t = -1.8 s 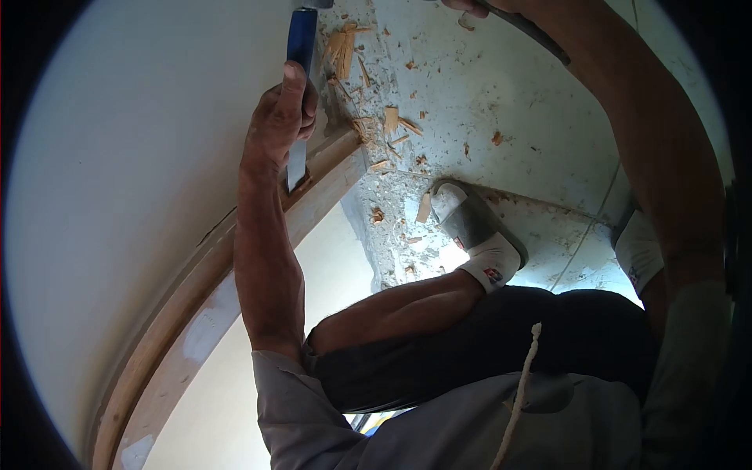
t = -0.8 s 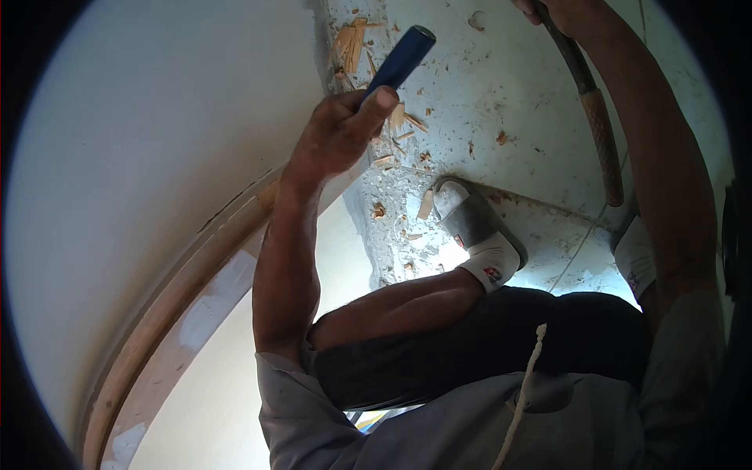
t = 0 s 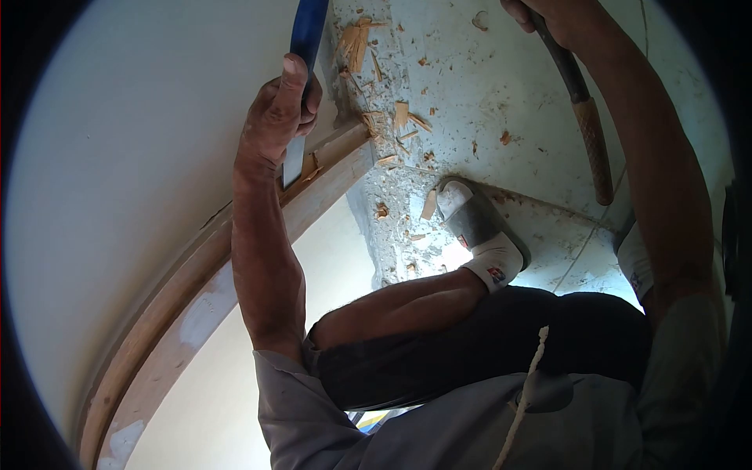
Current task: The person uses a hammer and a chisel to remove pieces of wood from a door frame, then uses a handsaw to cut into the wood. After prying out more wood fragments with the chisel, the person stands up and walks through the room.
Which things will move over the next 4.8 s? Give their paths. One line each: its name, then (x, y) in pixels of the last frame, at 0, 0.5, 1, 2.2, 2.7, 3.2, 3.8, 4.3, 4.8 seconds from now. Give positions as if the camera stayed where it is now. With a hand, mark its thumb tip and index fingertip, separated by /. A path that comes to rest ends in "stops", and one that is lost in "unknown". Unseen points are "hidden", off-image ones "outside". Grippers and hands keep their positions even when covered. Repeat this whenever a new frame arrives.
blue-handled chisel: (298, 78) (301, 82) (300, 84) (275, 93) (336, 128) (384, 159) (294, 95) (311, 85) (319, 86)
claw hammer: (566, 66) (552, 72) (572, 56) (572, 76) (561, 59) (573, 78) (563, 86) (561, 80) (556, 83)
left hand: (287, 53)/(303, 108) (296, 63)/(307, 115) (302, 59)/(307, 116) (267, 68)/(288, 126) unknown

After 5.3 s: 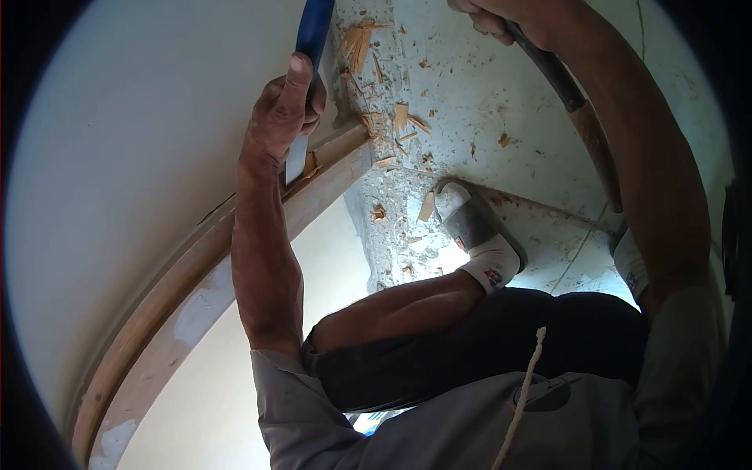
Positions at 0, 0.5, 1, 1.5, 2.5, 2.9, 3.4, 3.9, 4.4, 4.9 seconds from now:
blue-handled chisel: (305, 75) (309, 81) (410, 136) (434, 153) (394, 145) (390, 160) (395, 163) (386, 149) (387, 166) (387, 157)
claw hammer: (558, 78) (552, 70) (549, 97) (521, 99) (503, 89) stops
left hand: (295, 55)/(310, 109) (309, 59)/(318, 116) (463, 152)/(422, 164) (478, 172)/(447, 164) (418, 150)/(410, 141) (411, 168)/(402, 161) (411, 167)/(405, 163) (411, 149)/(398, 139) (406, 174)/(396, 170) (411, 163)/(400, 160)
right hand: outside/(459, 1) outside (462, 31)/(493, 54) (452, 64)/(478, 60) (431, 161)/(445, 148) (423, 178)/(437, 169) (429, 175)/(437, 166) (432, 150)/(435, 139) (437, 183)/(456, 180) (435, 169)/(443, 161)

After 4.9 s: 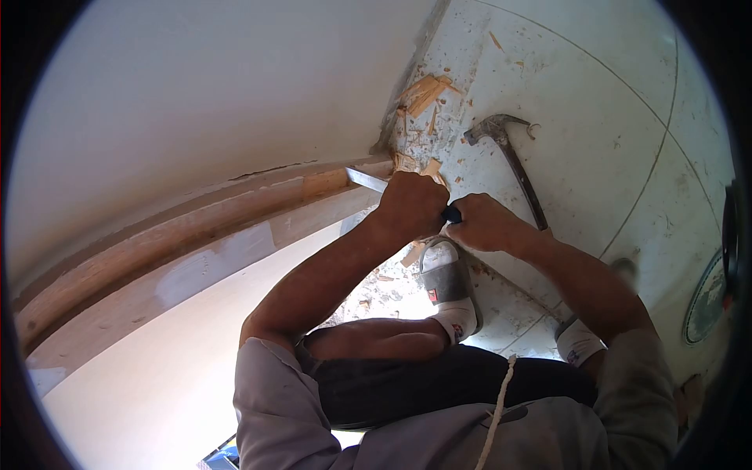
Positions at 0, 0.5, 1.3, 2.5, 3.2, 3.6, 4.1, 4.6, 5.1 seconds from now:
blue-handled chisel: (418, 202) (413, 214) (405, 228) (396, 236) (421, 219) (401, 240) (416, 217) (483, 202) (523, 219)
claw hammer: (525, 188) (525, 188) (525, 188) (525, 188) (525, 188) (525, 188) (525, 188) (523, 187) (576, 232)
left hand: (436, 215)/(428, 209) (428, 231)/(422, 222) (411, 242)/(407, 234) (401, 252)/(397, 247) (428, 231)/(424, 223) (403, 253)/(396, 243) (431, 229)/(421, 218) (498, 216)/(486, 202) (557, 250)/(517, 228)
right hand: (456, 229)/(461, 224) (441, 242)/(450, 240) (429, 270)/(440, 273) (413, 281)/(427, 286) (435, 260)/(447, 265) (405, 283)/(425, 294) (441, 259)/(464, 267) (496, 162)/(519, 159) (556, 181)/(563, 192)

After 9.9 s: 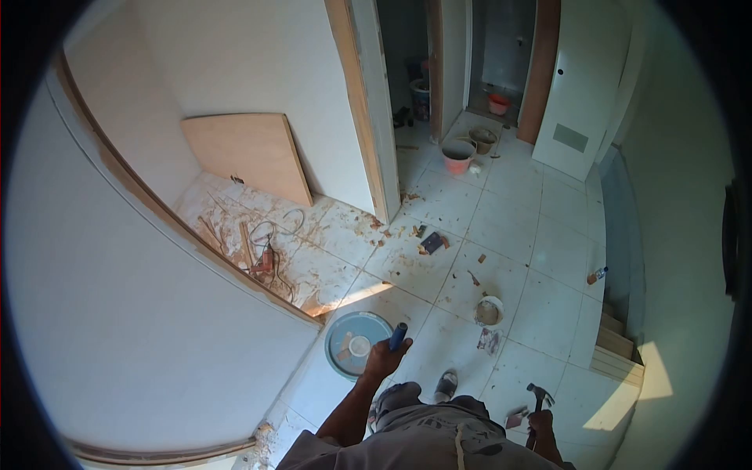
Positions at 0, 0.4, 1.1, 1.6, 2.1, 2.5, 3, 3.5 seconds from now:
blue-handled chisel: (392, 344) (427, 343) (381, 242) (335, 234) (362, 186) (389, 152) (351, 150) (362, 139)
claw hammer: (536, 424) (560, 375) (488, 260) (483, 222) (477, 207) (500, 180) (459, 177) (459, 191)
left hand: (410, 342)/(398, 352) (445, 336)/(434, 345) (389, 233)/(385, 241) (344, 223)/(344, 233) (372, 179)/(366, 186) (395, 141)/(393, 152) (358, 143)/(355, 151) (371, 135)/(364, 143)
right hand: (530, 411)/(531, 412) (555, 366)/(560, 368) (473, 256)/(467, 246) (478, 232)/(472, 229) (467, 215)/(459, 209) (490, 185)/(484, 183) (447, 179)/(442, 175) (449, 191)/(449, 186)

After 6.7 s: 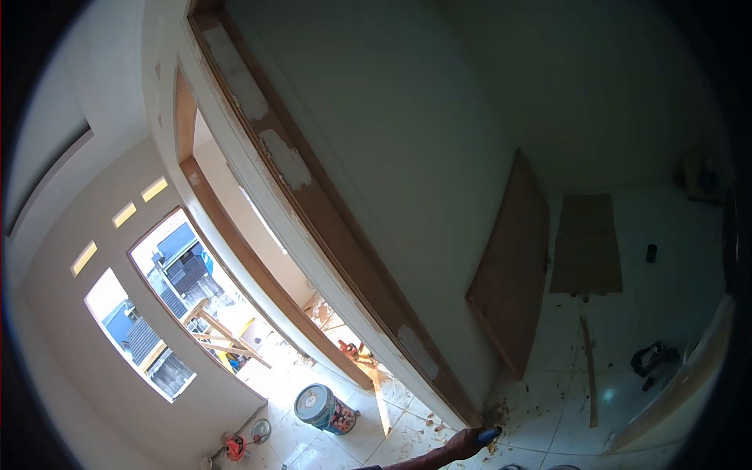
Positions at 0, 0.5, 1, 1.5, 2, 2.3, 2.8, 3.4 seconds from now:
blue-handled chisel: hidden (484, 458) (508, 456) (506, 446) (523, 436) (517, 452) (511, 459) (517, 448)
claw hammer: hidden outside outside (542, 463) (529, 454) (525, 462) (522, 466) (525, 453)

